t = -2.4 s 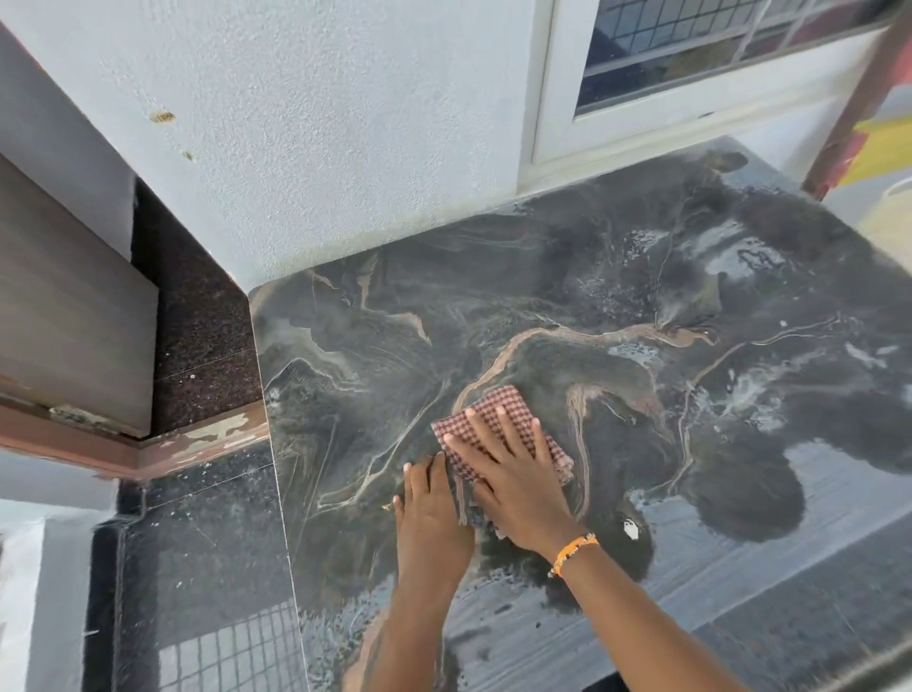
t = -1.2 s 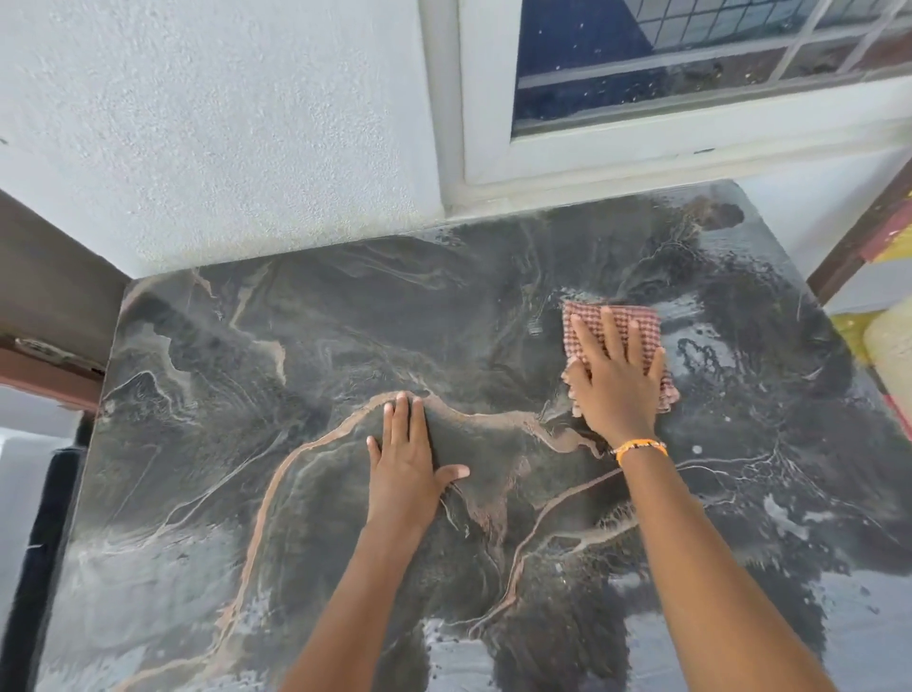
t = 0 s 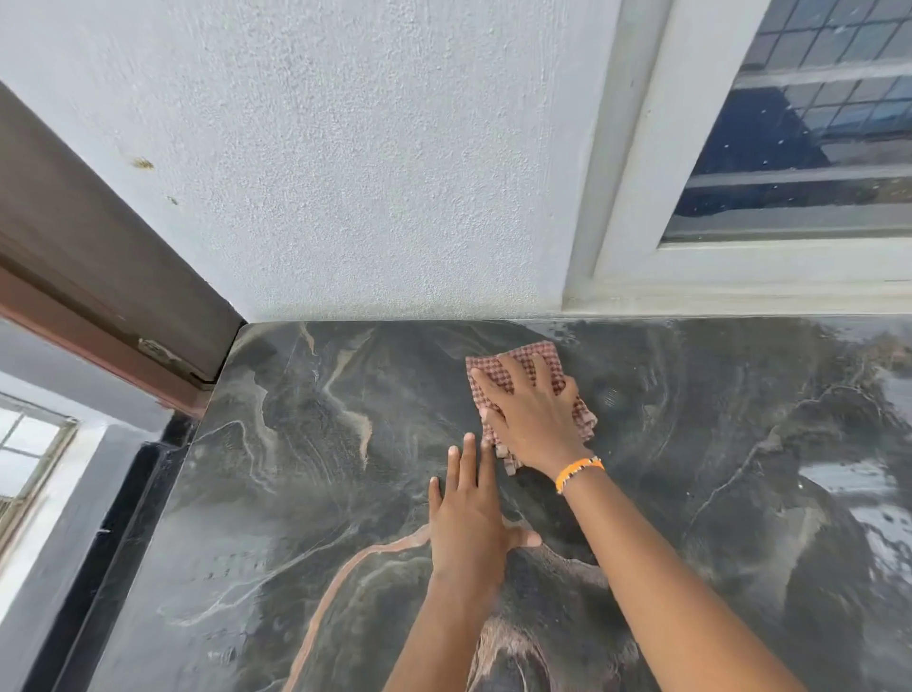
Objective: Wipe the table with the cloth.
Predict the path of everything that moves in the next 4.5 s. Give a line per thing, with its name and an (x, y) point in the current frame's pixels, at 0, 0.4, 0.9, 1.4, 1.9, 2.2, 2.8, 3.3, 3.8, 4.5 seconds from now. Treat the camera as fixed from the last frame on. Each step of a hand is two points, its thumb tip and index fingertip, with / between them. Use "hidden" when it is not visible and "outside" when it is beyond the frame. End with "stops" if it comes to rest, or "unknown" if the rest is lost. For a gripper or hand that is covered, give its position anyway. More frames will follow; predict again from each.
red checkered cloth: (524, 397) (607, 363) (587, 399) (809, 383) (595, 449) (807, 527) (632, 563) outside (879, 478) (866, 456)
left hand: (534, 523)/(481, 428) (543, 522)/(488, 424) (546, 520)/(489, 425) (640, 579)/(569, 454) (652, 605)/(551, 495) outside/(550, 545) outside/(553, 545) (875, 691)/(768, 534) (889, 634)/(777, 498) (884, 589)/(785, 465)
right hand: (490, 400)/(478, 363) (577, 354)/(574, 323) (556, 403)/(549, 370) (772, 371)/(776, 338) (566, 473)/(545, 434) (767, 518)/(758, 465) (595, 580)/(576, 521) outside (846, 498)/(816, 446) (832, 487)/(799, 440)

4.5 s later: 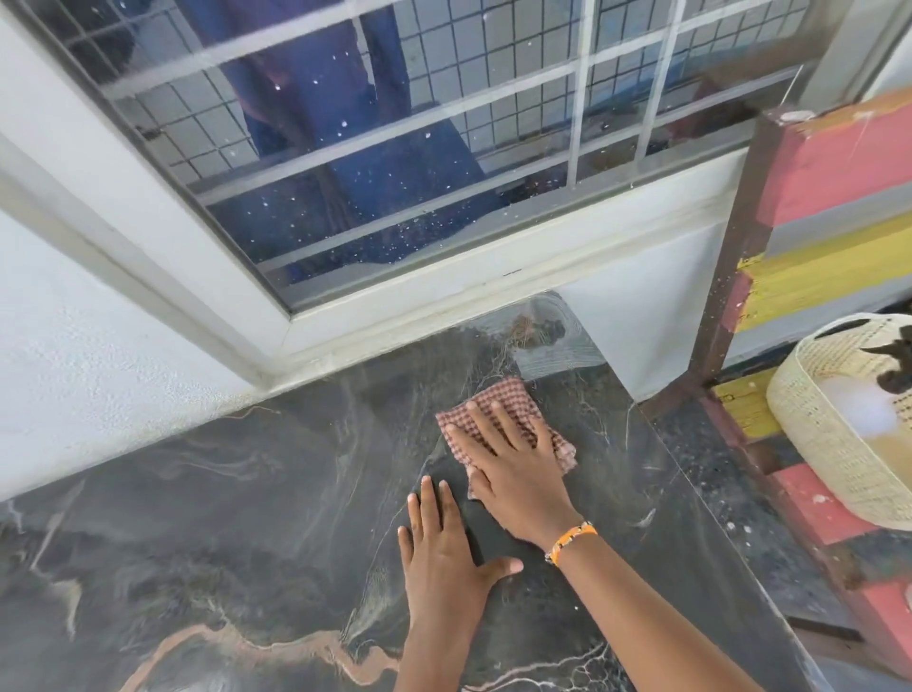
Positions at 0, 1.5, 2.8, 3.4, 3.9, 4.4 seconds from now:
red checkered cloth: (504, 432) (575, 336) (617, 615) outside outside outside
left hand: (515, 548)/(436, 470) (514, 506)/(446, 431) outside outside outside outside
right hand: (478, 473)/(462, 437) (553, 332)/(559, 301) (570, 629)/(567, 553) outside/(528, 673) outside outside

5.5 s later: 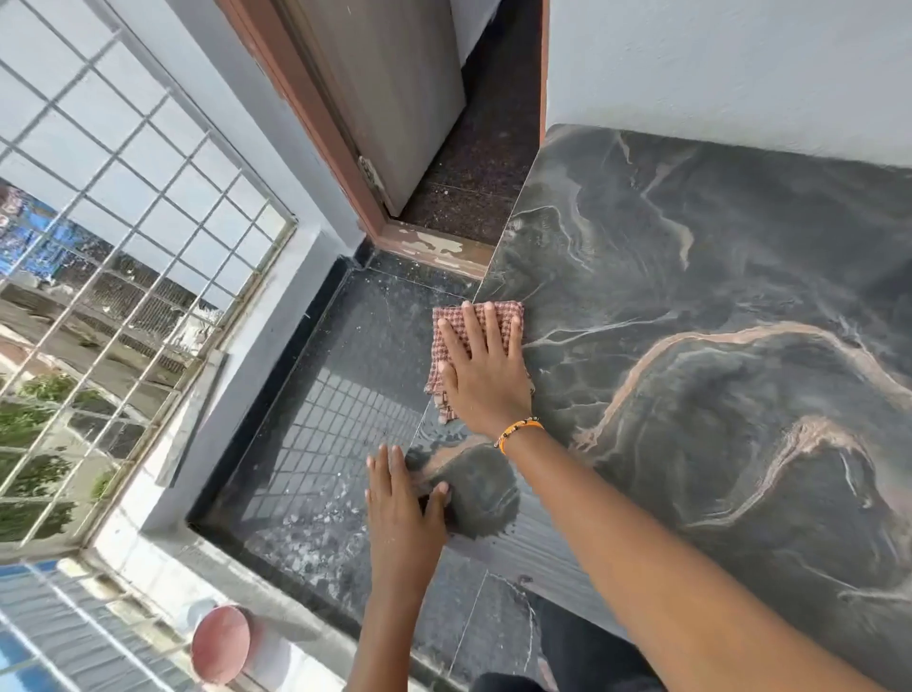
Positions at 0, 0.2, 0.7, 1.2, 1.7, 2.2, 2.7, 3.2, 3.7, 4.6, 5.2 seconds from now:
red checkered cloth: (476, 351) (457, 395) (683, 493) (419, 465) (689, 606) (453, 489) outside (832, 685) outside outside outside
left hand: (442, 482)/(395, 443) (441, 488)/(397, 446) (393, 482)/(407, 457) (370, 527)/(388, 519) (385, 509)/(393, 507) (392, 516)/(385, 512) (627, 650)/(626, 633) (667, 673)/(673, 598) outside outside outside
right hand: (447, 365)/(448, 322) (437, 417)/(434, 374) (645, 491)/(674, 441) (380, 507)/(398, 443) (633, 577)/(699, 547) (405, 523)/(430, 461) outside/(897, 625) (745, 646)/(798, 612) outside outside outside

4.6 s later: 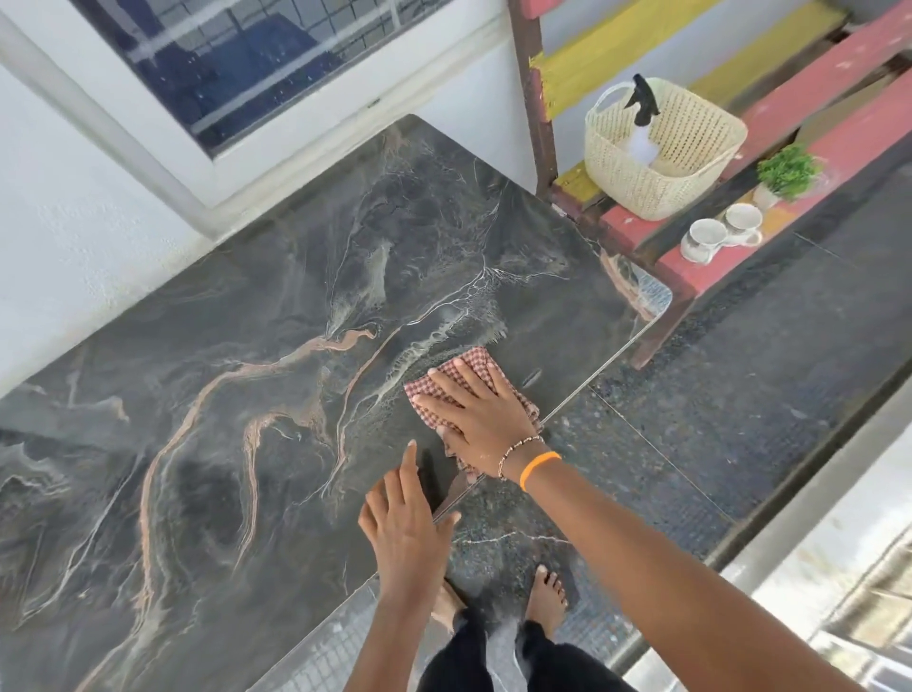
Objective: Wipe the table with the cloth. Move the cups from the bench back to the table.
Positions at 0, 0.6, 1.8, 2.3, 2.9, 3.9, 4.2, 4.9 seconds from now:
red checkered cloth: (467, 399) (598, 345) (668, 301) (707, 165) (739, 135) (672, 155) (668, 181) (670, 181)
left hand: (459, 512)/(406, 443) (548, 413)/(504, 339) (593, 284)/(580, 242) (726, 150)/(707, 157) (751, 107)/(736, 115) (675, 139)/(649, 144) (676, 151)/(643, 176) (693, 190)/(702, 183)
right hand: (445, 425)/(422, 394) (569, 370)/(562, 338) (682, 262)/(661, 255) (721, 118)/(690, 136) (761, 85)/(751, 87) (702, 127)/(682, 121) (690, 150)/(674, 149) (750, 150)/(742, 150)

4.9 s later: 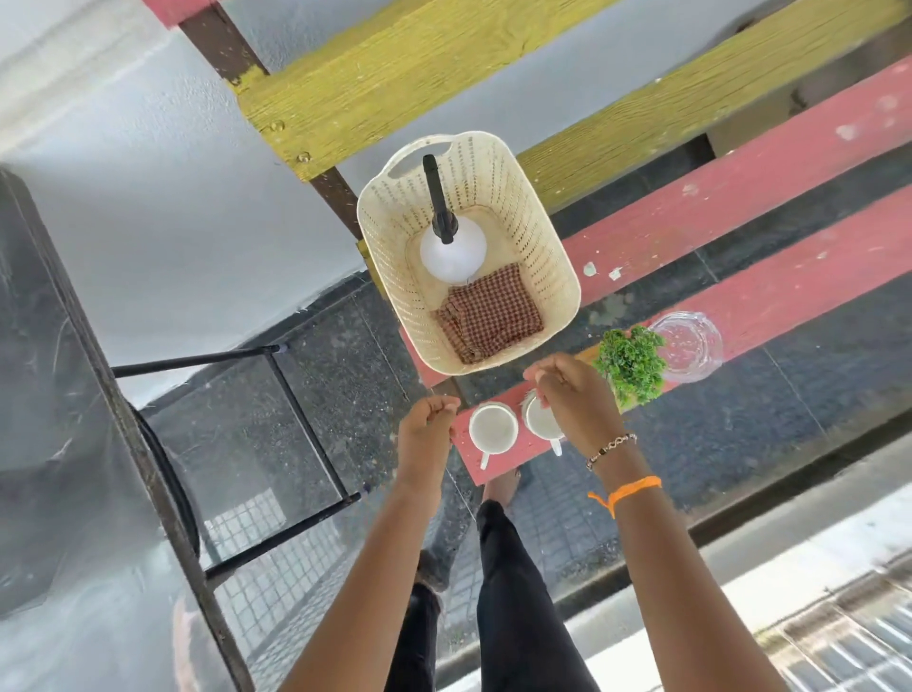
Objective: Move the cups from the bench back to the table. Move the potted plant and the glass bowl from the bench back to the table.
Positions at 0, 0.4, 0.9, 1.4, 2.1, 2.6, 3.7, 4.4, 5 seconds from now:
white cup: (493, 429) (494, 430) (482, 432) (170, 575) outside outside outside outside outside
white cup: (543, 415) (549, 415) (532, 419) (259, 524) outside outside outside outside outside
left hand: (450, 408)/(463, 405) (489, 468)/(474, 452) (477, 447)/(490, 461) (152, 638)/(165, 686) outside outside outside outside outside
right hand: (543, 376)/(526, 380) (564, 443)/(561, 436) (534, 439)/(528, 462) (238, 603)/(222, 685) outside outside outside outside outside

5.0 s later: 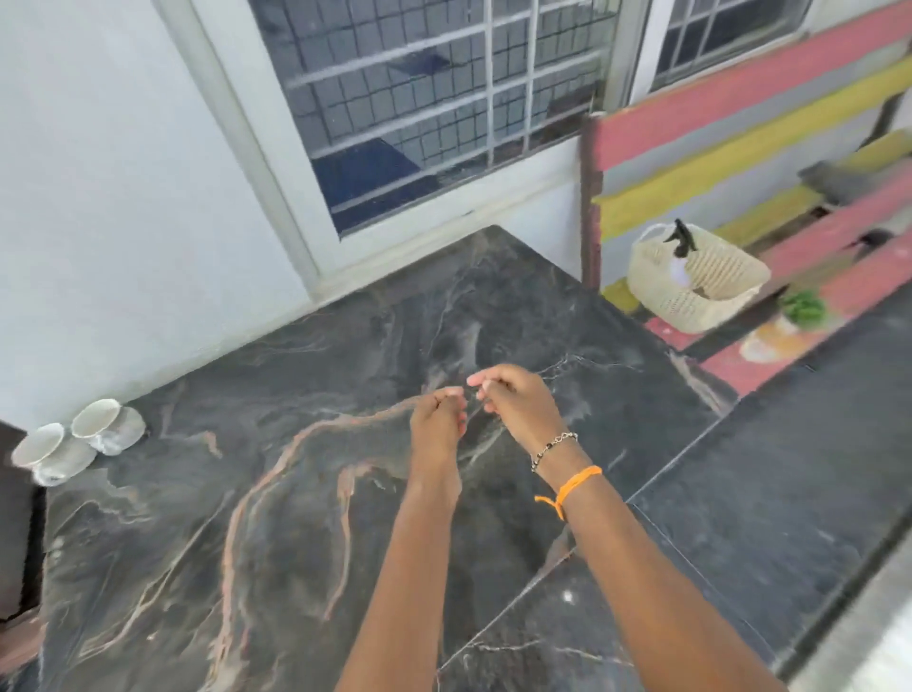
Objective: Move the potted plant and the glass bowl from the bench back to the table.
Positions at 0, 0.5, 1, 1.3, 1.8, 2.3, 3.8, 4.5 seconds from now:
small green potted plant: (799, 311) (799, 311) (799, 311) (799, 311) (801, 316) (809, 305) (487, 264) (457, 240)
clear glass bowl: (829, 312) (829, 312) (829, 312) (829, 312) (825, 313) (829, 311) (527, 262) (493, 244)
left hand: (460, 402)/(468, 397) (722, 325)/(741, 319) (834, 281)/(846, 282) (830, 306)/(844, 298) (816, 339)/(784, 327) (811, 323)/(805, 312) (493, 286)/(486, 270) (454, 262)/(443, 250)
right hand: (492, 386)/(467, 386) (766, 330)/(752, 323) (867, 312)/(861, 295) (870, 315)/(865, 301) (847, 318)/(846, 316) (845, 319)/(854, 314) (549, 260)/(555, 256) (510, 245)/(513, 238)

